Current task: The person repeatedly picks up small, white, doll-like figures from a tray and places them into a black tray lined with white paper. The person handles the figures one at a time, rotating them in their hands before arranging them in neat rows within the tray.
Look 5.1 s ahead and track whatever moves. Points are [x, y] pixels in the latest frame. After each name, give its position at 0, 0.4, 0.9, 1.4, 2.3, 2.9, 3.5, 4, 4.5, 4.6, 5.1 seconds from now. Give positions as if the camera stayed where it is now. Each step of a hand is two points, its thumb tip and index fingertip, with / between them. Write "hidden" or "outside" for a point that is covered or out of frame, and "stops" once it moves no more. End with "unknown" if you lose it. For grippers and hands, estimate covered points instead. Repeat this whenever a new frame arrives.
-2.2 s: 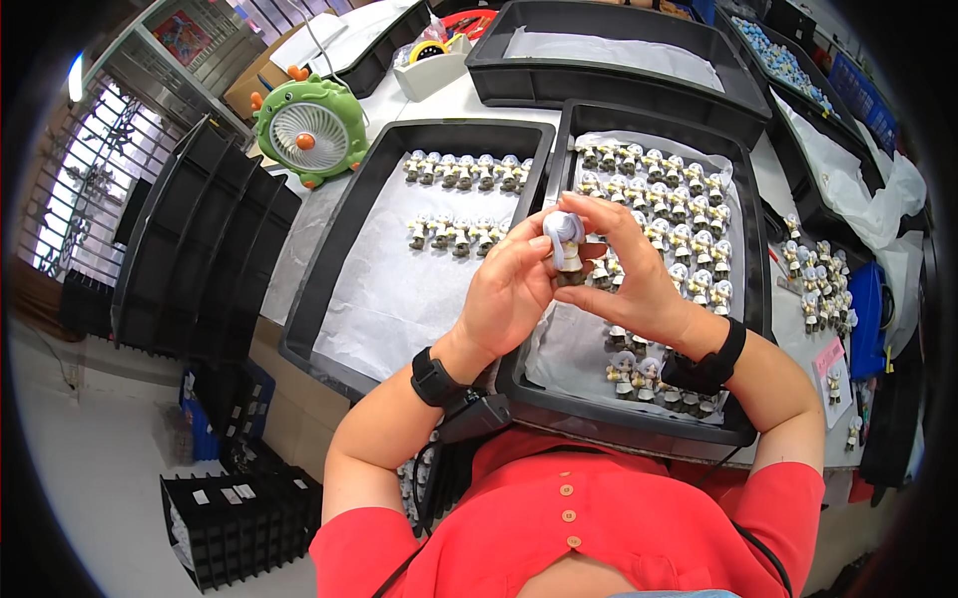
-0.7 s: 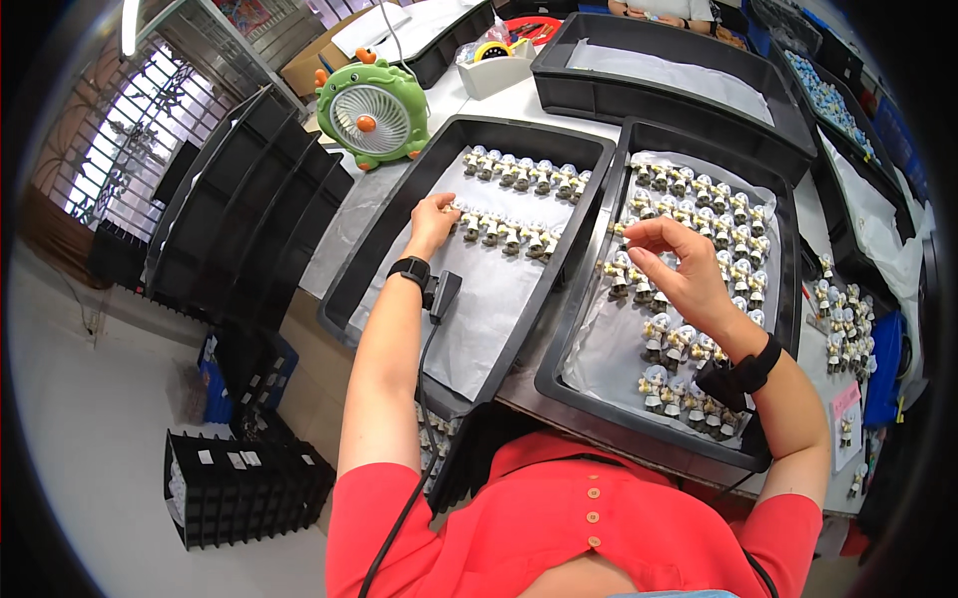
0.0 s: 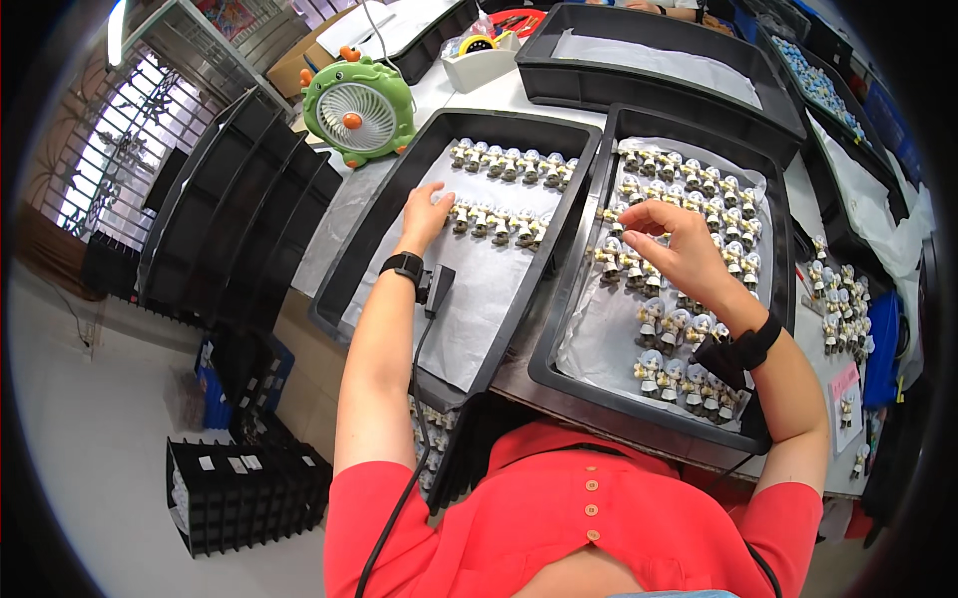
small white doll figurine: [608, 260] [608, 260] [610, 263] [611, 255] [610, 219] [609, 224] [609, 221] [615, 228] [612, 239] stops
left hand: [451, 197]/[444, 184] [479, 208]/[476, 195] [497, 140]/[501, 129] [593, 204]/[599, 186] [602, 207]/[612, 183] [589, 201]/[617, 184] [585, 195]/[612, 185] [589, 202]/[611, 193] [613, 234]/[631, 199] [606, 228]/[634, 200] [601, 221]/[632, 204]
right hand: [631, 235]/[627, 221] [630, 235]/[627, 222] [613, 287]/[609, 232] [612, 277]/[600, 227] [619, 261]/[636, 156] [610, 269]/[642, 157] [606, 266]/[634, 157] [613, 266]/[638, 164] [608, 280]/[627, 175] [606, 283]/[631, 170] [603, 289]/[627, 164]

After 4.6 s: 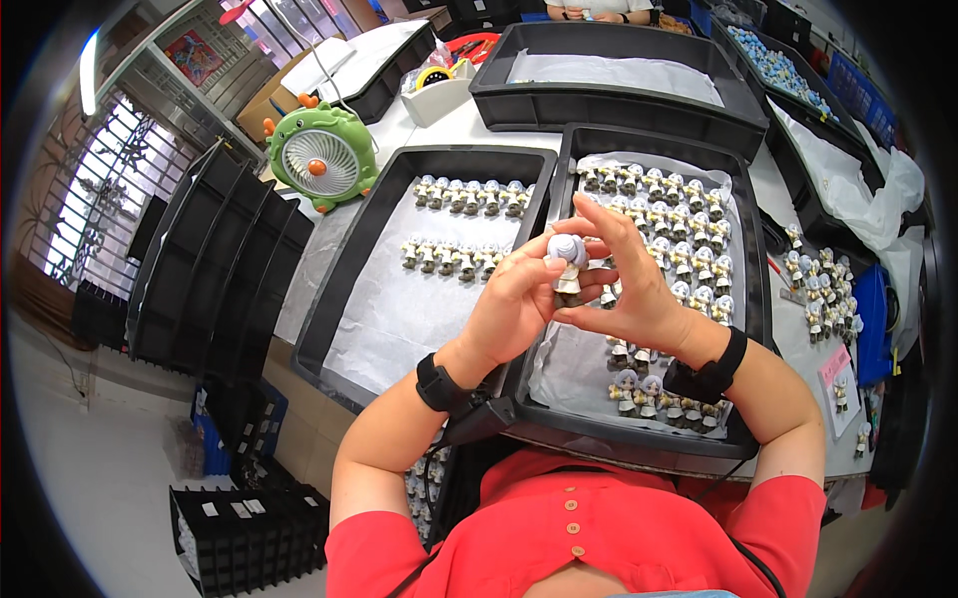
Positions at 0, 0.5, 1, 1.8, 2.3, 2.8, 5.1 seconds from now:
small white doll figurine: [566, 268] [566, 265] [567, 265] [574, 265] [563, 254] [563, 252] [391, 234]
left hand: [558, 259]/[588, 225] [553, 252]/[587, 229] [540, 230]/[586, 229] [590, 287]/[595, 230] [531, 225]/[580, 223] [526, 225]/[577, 223] [401, 236]/[382, 232]
right hand: [567, 312]/[577, 198] [565, 319]/[574, 191] [565, 312]/[573, 190] [581, 281]/[580, 191] [571, 280]/[576, 199] [568, 289]/[568, 210] [577, 286]/[567, 241]

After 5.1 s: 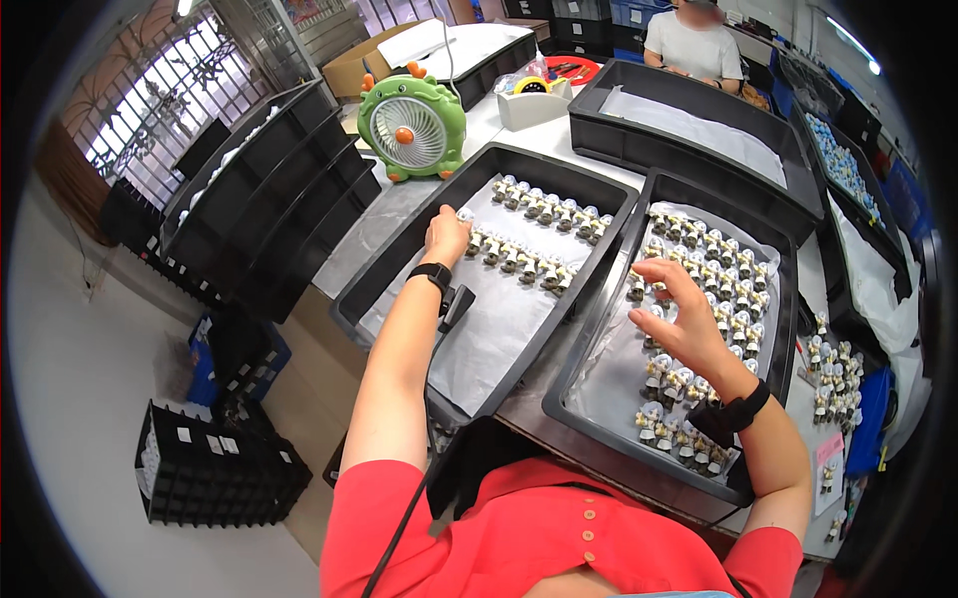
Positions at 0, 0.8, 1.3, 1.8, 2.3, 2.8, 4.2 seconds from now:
small white doll figurine: [639, 287] [639, 287] [639, 287] [639, 287] [639, 287] [664, 280] [656, 289]
left hand: [468, 225]/[450, 216] [462, 233]/[456, 222] [485, 249]/[470, 219] [516, 240]/[508, 211] [534, 215]/[525, 189] [636, 272]/[638, 248] [629, 264]/[654, 263]
right hand: [636, 314]/[638, 271] [638, 319]/[633, 293] [637, 322]/[634, 297] [637, 322]/[634, 298] [648, 308]/[652, 285] [643, 302]/[661, 231] [629, 326]/[672, 228]

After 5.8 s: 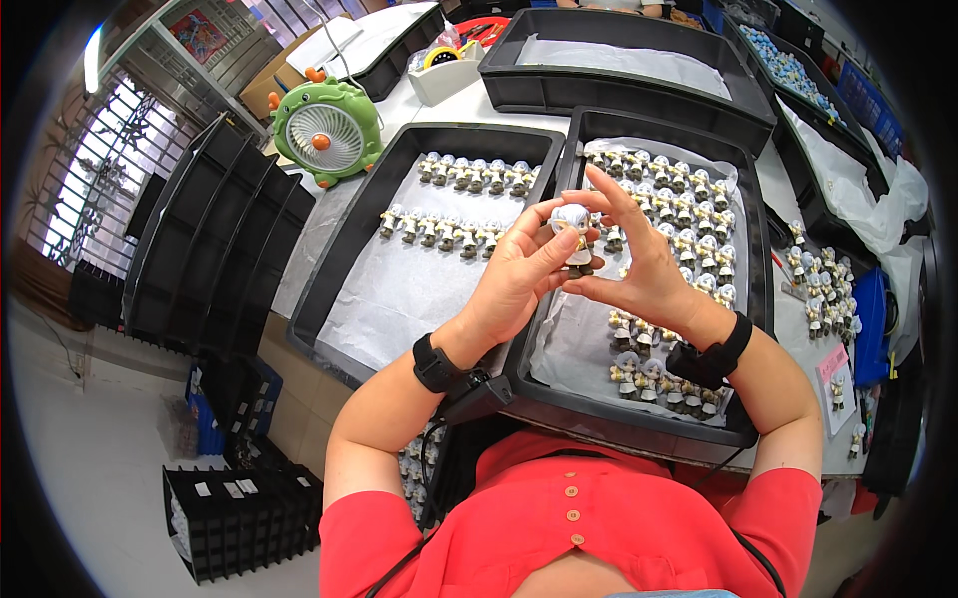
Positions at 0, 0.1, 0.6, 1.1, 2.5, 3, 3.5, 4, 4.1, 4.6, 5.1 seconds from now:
small white doll figurine: [573, 239] [573, 239] [574, 238] [574, 239] [584, 237] [581, 245] [577, 242] [578, 241] [578, 240] [583, 243] [593, 246]
right hand: [574, 287]/[591, 168] [574, 286]/[591, 167] [574, 285]/[588, 166] [573, 285]/[590, 167] [578, 277]/[596, 166] [577, 281]/[585, 184] [578, 279]/[592, 168] [579, 281]/[592, 166] [579, 280]/[591, 166] [576, 278]/[584, 184] [586, 264]/[577, 205]

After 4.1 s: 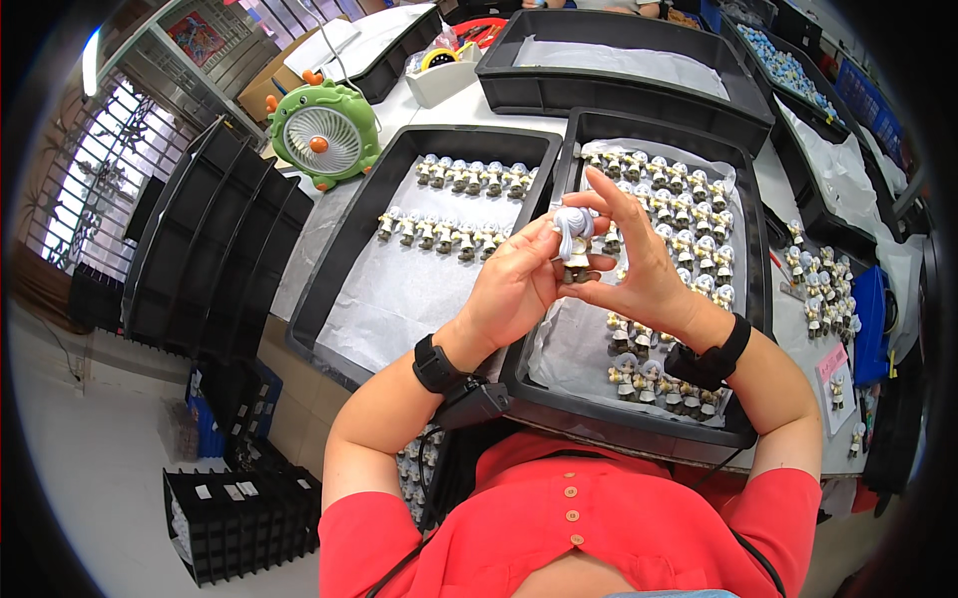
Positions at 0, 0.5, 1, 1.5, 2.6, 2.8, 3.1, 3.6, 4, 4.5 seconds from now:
small white doll figurine: [575, 242] [580, 245] [590, 248] [577, 240] [573, 241] [571, 241] [571, 241] [571, 239] [570, 240] [430, 181]
left hand: [550, 221]/[589, 208] [556, 227]/[590, 202] [590, 278]/[590, 214] [567, 238]/[588, 206] [558, 231]/[585, 211] [559, 231]/[584, 211] [563, 232]/[584, 213] [562, 230]/[583, 215] [562, 230]/[584, 216] [412, 164]/[422, 147]
right hand: [577, 282]/[588, 169] [574, 280]/[580, 186] [583, 266]/[574, 207] [578, 271]/[576, 195] [572, 279]/[568, 195] [571, 279]/[568, 196] [571, 278]/[568, 195] [573, 278]/[568, 195] [571, 278]/[568, 193] [584, 250]/[595, 168]

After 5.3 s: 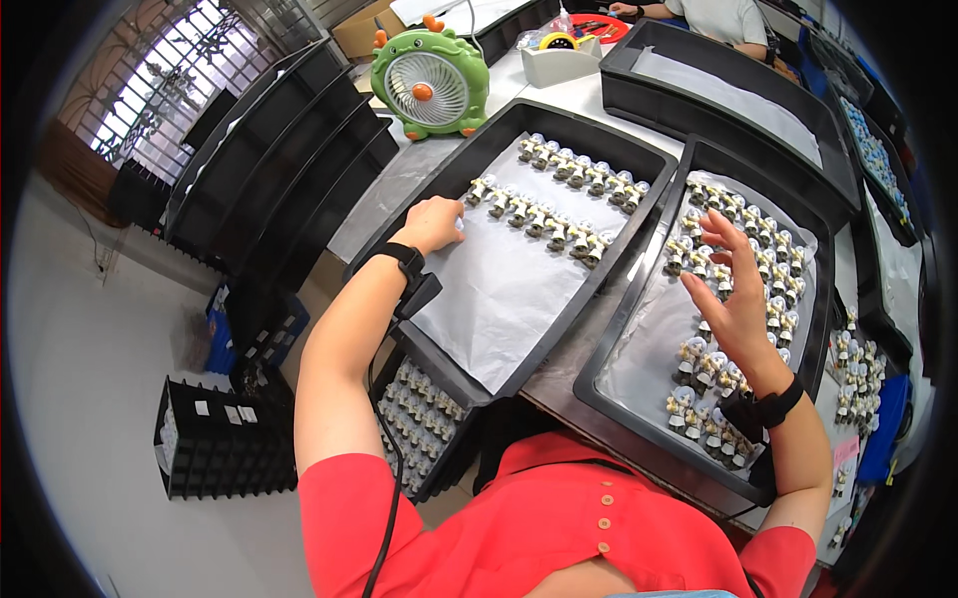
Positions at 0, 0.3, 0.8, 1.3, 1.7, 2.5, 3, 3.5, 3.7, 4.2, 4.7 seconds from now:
small white doll figurine: [458, 224] [453, 235] [446, 241] [435, 246] stops
small white doll figurine: [690, 359] [690, 359] [690, 359] [690, 359] [690, 359] [687, 353] [685, 349] [676, 342] [671, 308] [663, 313] [693, 273]
left hand: [459, 240]/[458, 218] [449, 251]/[447, 231] [442, 257]/[443, 232] [436, 244]/[439, 219] [534, 254]/[546, 227] [705, 358]/[715, 342] [700, 324]/[707, 309] [672, 277]/[679, 258] [656, 263]/[661, 235] [657, 274]/[662, 251] [673, 288]/[667, 228]
right hand: [691, 278]/[713, 211] [692, 277]/[709, 214] [694, 276]/[702, 223] [694, 275]/[695, 237] [685, 301]/[681, 271] [691, 375]/[680, 330] [687, 377]/[671, 323] [678, 346]/[676, 318] [675, 323]/[676, 274] [663, 341]/[651, 289] [668, 306]/[686, 229]

